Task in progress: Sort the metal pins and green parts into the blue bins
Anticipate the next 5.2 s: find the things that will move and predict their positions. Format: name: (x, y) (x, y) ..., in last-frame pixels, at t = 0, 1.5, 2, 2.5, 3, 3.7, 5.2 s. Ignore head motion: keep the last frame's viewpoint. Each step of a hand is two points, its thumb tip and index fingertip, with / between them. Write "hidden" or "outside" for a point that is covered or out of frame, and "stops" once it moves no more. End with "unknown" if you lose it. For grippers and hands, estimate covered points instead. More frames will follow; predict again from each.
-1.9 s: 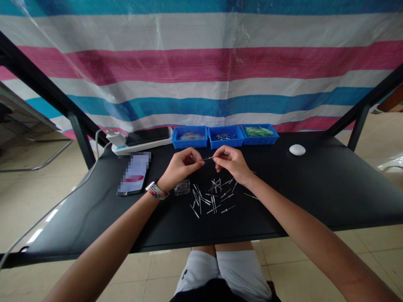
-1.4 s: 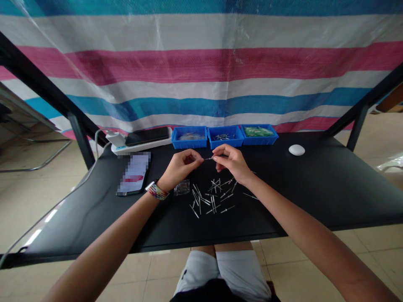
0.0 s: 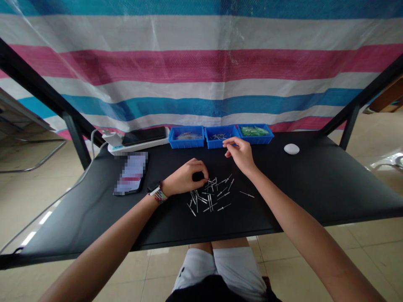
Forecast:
silver metal pin: (208, 180) (206, 158) (205, 159) (205, 159) (205, 160) (223, 136) hidden
small clear bag of metal parts: (179, 187) (179, 187) (179, 187) (179, 187) (179, 187) (179, 186) (201, 154)
left hand: (207, 180)/(208, 181) (204, 162)/(200, 163) (204, 164)/(198, 162) (203, 160)/(200, 161) (202, 163)/(200, 160) (183, 182)/(182, 180) (201, 158)/(199, 159)
right hand: (227, 145)/(224, 144) (209, 158)/(211, 157) (209, 159)/(212, 159) (209, 160)/(212, 160) (208, 161)/(211, 160) (230, 138)/(228, 137) (210, 156)/(206, 155)

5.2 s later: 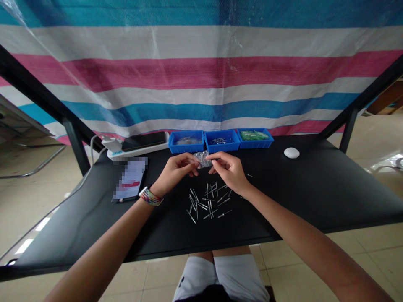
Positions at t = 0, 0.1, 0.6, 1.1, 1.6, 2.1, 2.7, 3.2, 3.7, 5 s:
small clear bag of metal parts: (201, 159) (201, 160) (201, 157) (204, 145) (187, 141) stops
silver metal pin: hidden hidden hidden hidden (224, 187) (225, 186) (221, 173) (211, 173) stops
left hand: (201, 164)/(199, 165) (201, 163)/(199, 165) (199, 160)/(196, 161) (192, 158)/(193, 163) (191, 158)/(192, 163) (206, 186)/(211, 184) (209, 180)/(212, 180) (209, 175)/(206, 177) stops
right hand: (210, 161)/(206, 160) (211, 161)/(206, 160) (208, 164)/(205, 164) (210, 151)/(205, 147) (206, 141)/(200, 139) (232, 182)/(228, 182) (226, 176)/(225, 177) (216, 175)/(216, 174) (214, 174)/(218, 172) (215, 170)/(217, 167)

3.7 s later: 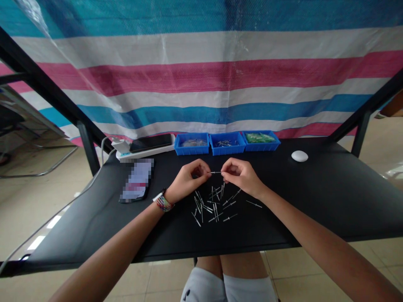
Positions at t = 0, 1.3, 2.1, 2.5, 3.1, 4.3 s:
silver metal pin: (215, 173) (217, 173) (234, 144) hidden hidden hidden
silver metal pin: hidden hidden hidden (217, 193) (212, 181) (215, 171)
left hand: (215, 175)/(210, 175) (215, 174)/(212, 177) (211, 184)/(218, 183) (211, 189)/(215, 190) (210, 176)/(205, 179) (213, 175)/(208, 175)
right hand: (221, 176)/(225, 174) (222, 173)/(224, 170) (238, 144)/(238, 146) (234, 156)/(229, 157) (216, 176)/(213, 177) (218, 169)/(219, 168)

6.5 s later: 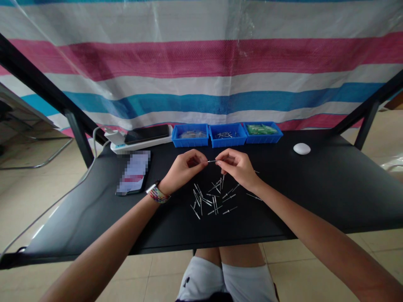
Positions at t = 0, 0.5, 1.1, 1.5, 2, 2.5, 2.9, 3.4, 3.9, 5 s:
silver metal pin: (212, 161) (216, 154) hidden hidden hidden hidden hidden hidden hidden hidden
silver metal pin: hidden hidden hidden (216, 189) (214, 186) (215, 166) (213, 163) (213, 159) (213, 158) hidden
left hand: (210, 164)/(206, 164) (211, 169)/(210, 166) (215, 187)/(214, 184) (213, 188)/(214, 184) (207, 184)/(213, 185) (211, 169)/(211, 169) (212, 166)/(208, 164) (209, 159)/(206, 161) (209, 161)/(206, 163) (205, 178)/(207, 179)
right hand: (215, 162)/(217, 162) (223, 152)/(225, 153) (240, 138)/(235, 136) (232, 146)/(227, 148) (223, 156)/(216, 159) (217, 161)/(215, 161) (215, 166)/(216, 162) (218, 161)/(219, 158) (218, 160)/(218, 157) (245, 131)/(243, 130)

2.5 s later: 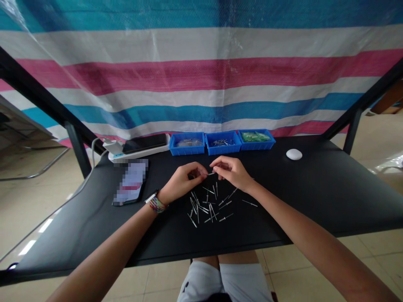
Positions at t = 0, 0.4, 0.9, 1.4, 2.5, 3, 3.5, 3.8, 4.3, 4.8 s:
silver metal pin: (208, 190) (208, 190) (208, 190) (208, 190) (209, 190) (207, 171) (206, 170) stops
left hand: (207, 177)/(207, 177) (208, 174)/(204, 172) (204, 167)/(202, 169) (205, 170)/(202, 171) (202, 186)/(204, 187) (202, 173)/(200, 174) (203, 171)/(200, 171) (204, 168)/(202, 174) (204, 169)/(200, 170) (203, 168)/(200, 170)
right hand: (213, 169)/(211, 169) (211, 174)/(211, 170) (214, 169)/(214, 166) (213, 168)/(214, 165) (239, 139)/(238, 138) (213, 165)/(213, 167) (209, 171)/(212, 167) (210, 171)/(212, 165) (212, 166)/(212, 166) (210, 169)/(212, 164)

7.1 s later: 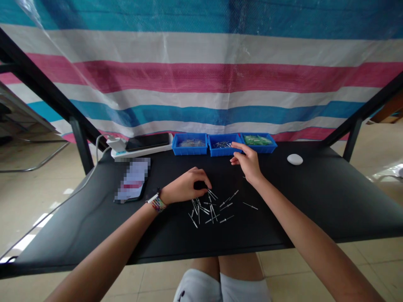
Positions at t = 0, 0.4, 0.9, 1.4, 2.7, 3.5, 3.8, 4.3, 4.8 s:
silver metal pin: (213, 194) (210, 190) (208, 171) (209, 171) (209, 168) stops
left hand: (207, 191)/(212, 191) (206, 187)/(208, 188) (207, 171)/(206, 171) (208, 172)/(206, 173) (207, 171)/(205, 171) stops
right hand: (234, 153)/(231, 144) (229, 156)/(226, 153) (211, 173)/(211, 173) (211, 175)/(211, 171) (213, 168)/(213, 166) (213, 165)/(214, 162) (213, 165)/(214, 160) (211, 168)/(211, 167) (212, 167)/(212, 164)

